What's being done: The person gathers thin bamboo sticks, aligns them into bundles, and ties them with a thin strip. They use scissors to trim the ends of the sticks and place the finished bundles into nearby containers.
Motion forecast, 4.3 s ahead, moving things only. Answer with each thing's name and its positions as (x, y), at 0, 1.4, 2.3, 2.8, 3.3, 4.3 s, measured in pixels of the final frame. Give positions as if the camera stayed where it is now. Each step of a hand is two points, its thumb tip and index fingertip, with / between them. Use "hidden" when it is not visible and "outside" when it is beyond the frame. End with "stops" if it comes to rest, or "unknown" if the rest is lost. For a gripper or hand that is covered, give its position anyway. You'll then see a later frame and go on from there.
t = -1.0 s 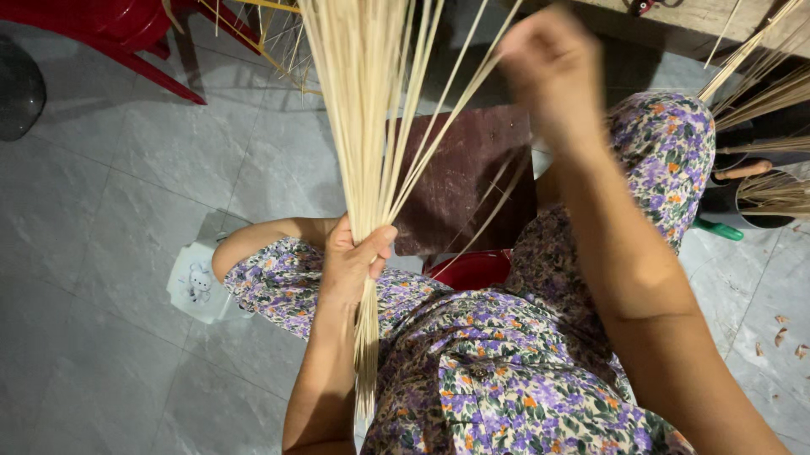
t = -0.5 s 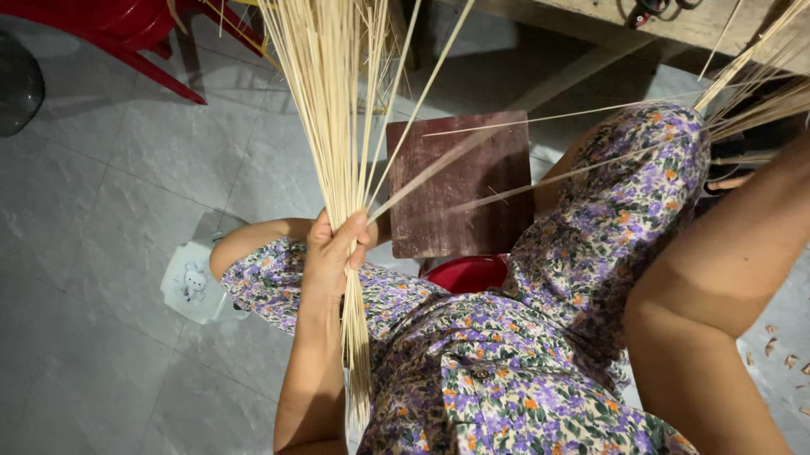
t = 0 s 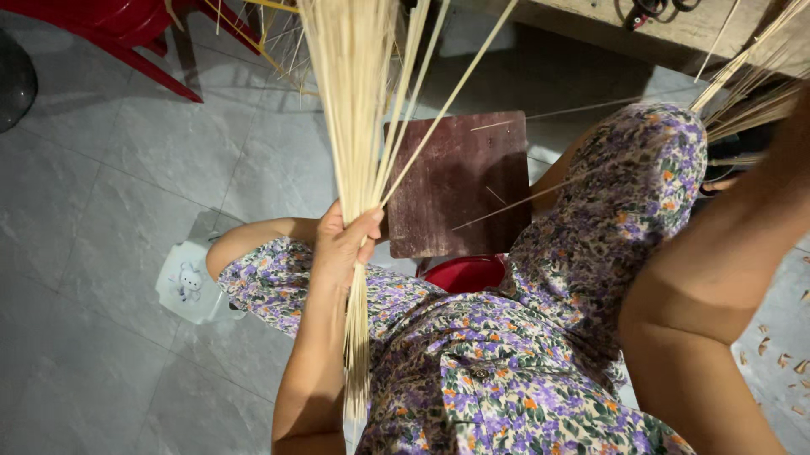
bundle of thin pale bamboo sticks: (358, 183) (458, 119) (356, 117) (438, 107) (379, 91) (484, 50)
left hand: (379, 211)/(376, 205) (477, 140)/(475, 130) (388, 98)/(382, 92) (453, 113)/(459, 109) (402, 87)/(403, 84) (501, 68)/(505, 51)
right hand: (804, 15)/(784, 35) outside unknown

